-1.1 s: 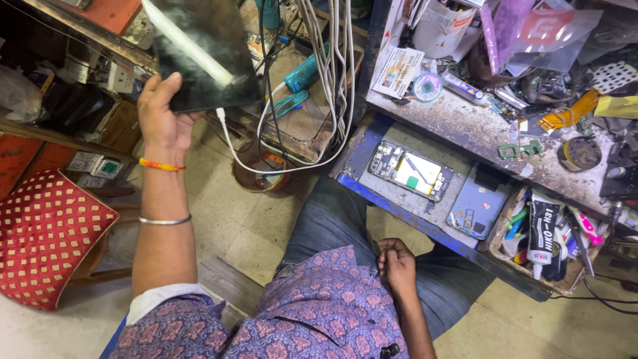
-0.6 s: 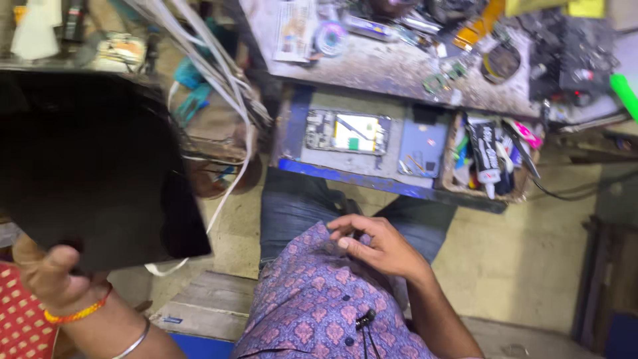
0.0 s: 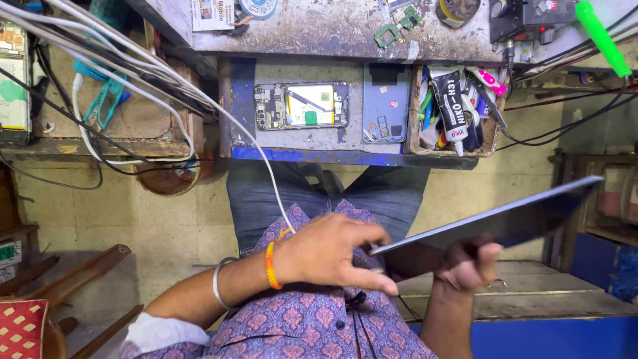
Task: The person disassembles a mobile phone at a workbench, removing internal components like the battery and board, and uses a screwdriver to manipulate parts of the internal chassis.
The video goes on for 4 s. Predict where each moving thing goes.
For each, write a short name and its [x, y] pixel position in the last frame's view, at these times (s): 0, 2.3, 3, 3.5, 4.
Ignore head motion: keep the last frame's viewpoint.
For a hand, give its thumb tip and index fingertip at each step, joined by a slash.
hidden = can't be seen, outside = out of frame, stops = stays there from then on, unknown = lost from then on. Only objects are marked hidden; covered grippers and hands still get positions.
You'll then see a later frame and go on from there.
opened phone with exposed battery: [302, 106] [302, 106] [302, 106] [321, 161] [337, 178]
white charging cable: [249, 138] [171, 115] stops
left hand: [386, 291]/[377, 252] [251, 189]/[239, 191] [297, 138]/[299, 78] [303, 173]/[304, 132] [311, 190]/[289, 127]

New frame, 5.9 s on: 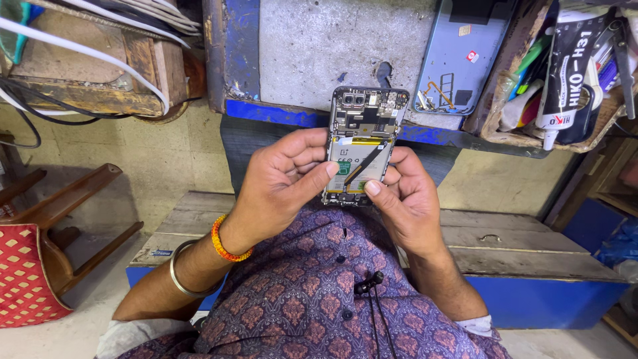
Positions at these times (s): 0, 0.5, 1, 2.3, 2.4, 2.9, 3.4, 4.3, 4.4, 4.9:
opened phone with exposed battery: [363, 147] [363, 149] [333, 104] [336, 53] stops
white charging cable: [98, 55] [98, 55] [98, 55] [98, 55] [98, 55] [98, 55] [98, 55] [90, 136] [85, 138] [91, 222]
left hand: [332, 167]/[342, 138] [331, 169]/[340, 140] [309, 97]/[329, 67] [206, 116]/[193, 103] [170, 59]/[150, 41] [118, 30]/[107, 54] outside/[107, 12] [195, 144]/[206, 144] [191, 155]/[201, 127] [141, 211]/[84, 165]
right hand: [372, 183]/[375, 158] [370, 184]/[374, 159] [357, 194]/[352, 158] [321, 166]/[315, 165] [314, 175]/[310, 173] [311, 192]/[307, 183] [298, 192]/[292, 183] [237, 163]/[229, 138] [226, 160]/[218, 137] [232, 213]/[216, 193]

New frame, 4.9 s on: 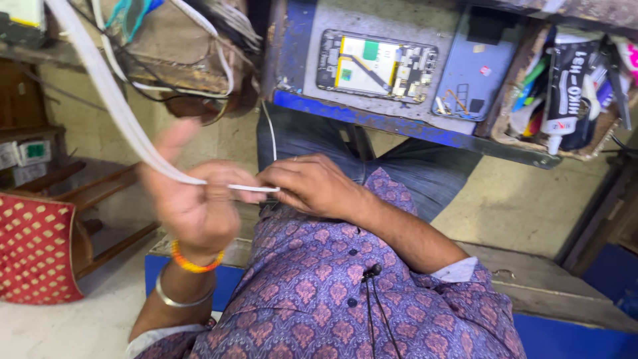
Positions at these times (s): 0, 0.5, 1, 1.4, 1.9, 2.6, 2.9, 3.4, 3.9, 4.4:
white charging cable: [174, 174] [244, 156] [227, 112] [220, 107] [194, 95] [194, 105] [191, 101] [197, 101] stops
left hand: [216, 169]/[179, 127] [150, 129]/[141, 142] [349, 174]/[356, 155] [297, 123]/[299, 107] [291, 80]/[294, 56] [289, 84]/[297, 64] [287, 88]/[294, 70] [291, 92]/[299, 72] [295, 92]/[302, 71] [301, 94]/[304, 71]
right hand: [273, 194]/[264, 173] [338, 189]/[334, 179] [343, 204]/[333, 191] [361, 194]/[358, 186] [395, 121]/[400, 104] [369, 103]/[370, 37] [376, 103]/[361, 45] [383, 93]/[385, 63] [383, 92]/[382, 68] [387, 90]/[384, 69]

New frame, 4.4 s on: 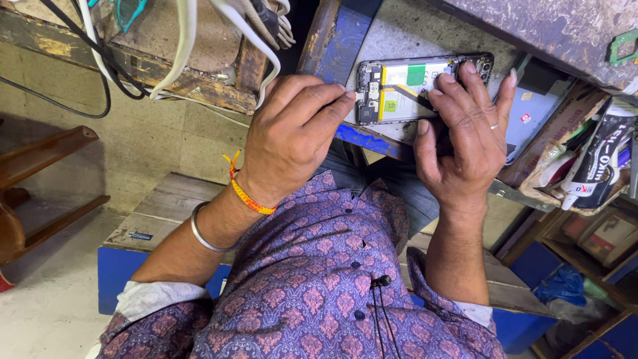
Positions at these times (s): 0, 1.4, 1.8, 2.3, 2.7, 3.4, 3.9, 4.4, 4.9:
white charging cable: [219, 114] [227, 114] [240, 117] hidden hidden hidden [248, 120] [250, 120] [255, 118]
left hand: [339, 115]/[350, 93] [347, 113]/[359, 94] [353, 110]/[368, 97] [354, 102]/[371, 98] [347, 95]/[362, 94] [339, 90]/[354, 91] [342, 97]/[358, 91] [339, 100]/[362, 91] [344, 100]/[362, 94]
right hand: [428, 118]/[431, 96] [430, 117]/[430, 98] [445, 145]/[439, 134] [557, 219]/[565, 214] outside outside outside outside outside/[596, 175]

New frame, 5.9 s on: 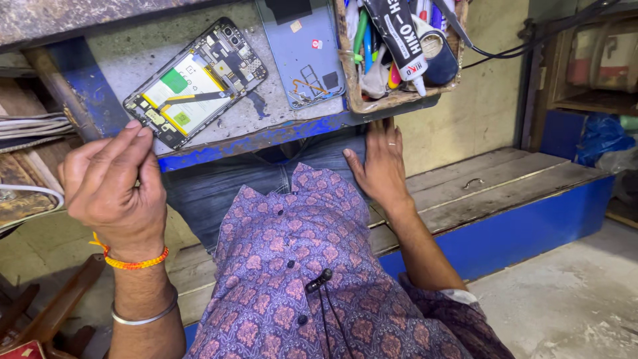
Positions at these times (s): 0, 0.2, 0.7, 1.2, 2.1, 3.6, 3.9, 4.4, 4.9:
opened phone with exposed battery: [195, 84] [195, 84] [195, 84] [195, 84] [195, 84] [207, 93] [201, 88] stops
red-handled screwdriver: hidden hidden hidden hidden hidden [300, 141] [331, 121] [285, 101] [277, 101]
left hand: [146, 150]/[149, 139] [144, 153]/[148, 138] [144, 146]/[145, 136] [143, 141]/[142, 133] [135, 141]/[136, 132] [214, 130]/[171, 61] [217, 135]/[185, 78] [232, 122]/[217, 82] [237, 121]/[213, 76]
right hand: [345, 152]/[373, 119] [354, 164]/[371, 128] [405, 136]/[405, 128] [393, 68]/[413, 31] [404, 37]/[426, 41] [292, 140]/[321, 143] [304, 124]/[364, 115] [275, 109]/[313, 86] [267, 110]/[295, 86]

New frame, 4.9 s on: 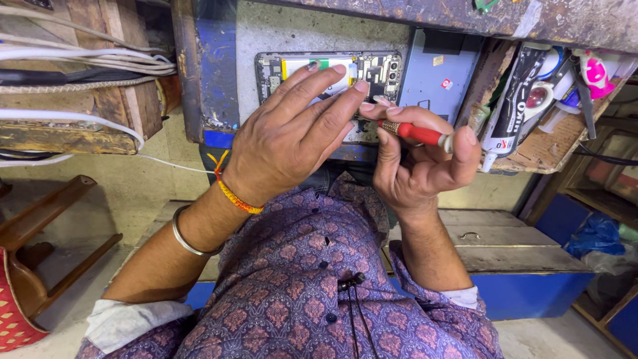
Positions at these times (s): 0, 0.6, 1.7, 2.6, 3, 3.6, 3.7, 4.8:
red-handled screwdriver: [413, 132] [387, 141] [432, 130] [411, 137] [396, 138] [442, 136] [438, 135] [422, 136]
left hand: [348, 128]/[363, 84] [348, 125]/[362, 83] [357, 129]/[374, 91] [362, 126]/[381, 88] [363, 126]/[381, 89] [368, 124]/[383, 91] [368, 124]/[383, 91] [366, 125]/[385, 98]
right hand: [382, 128]/[463, 136] [372, 150]/[413, 149] [412, 125]/[495, 124] [391, 130]/[456, 140] [384, 125]/[416, 138] [420, 129]/[500, 141] [415, 130]/[489, 141] [397, 125]/[455, 142]

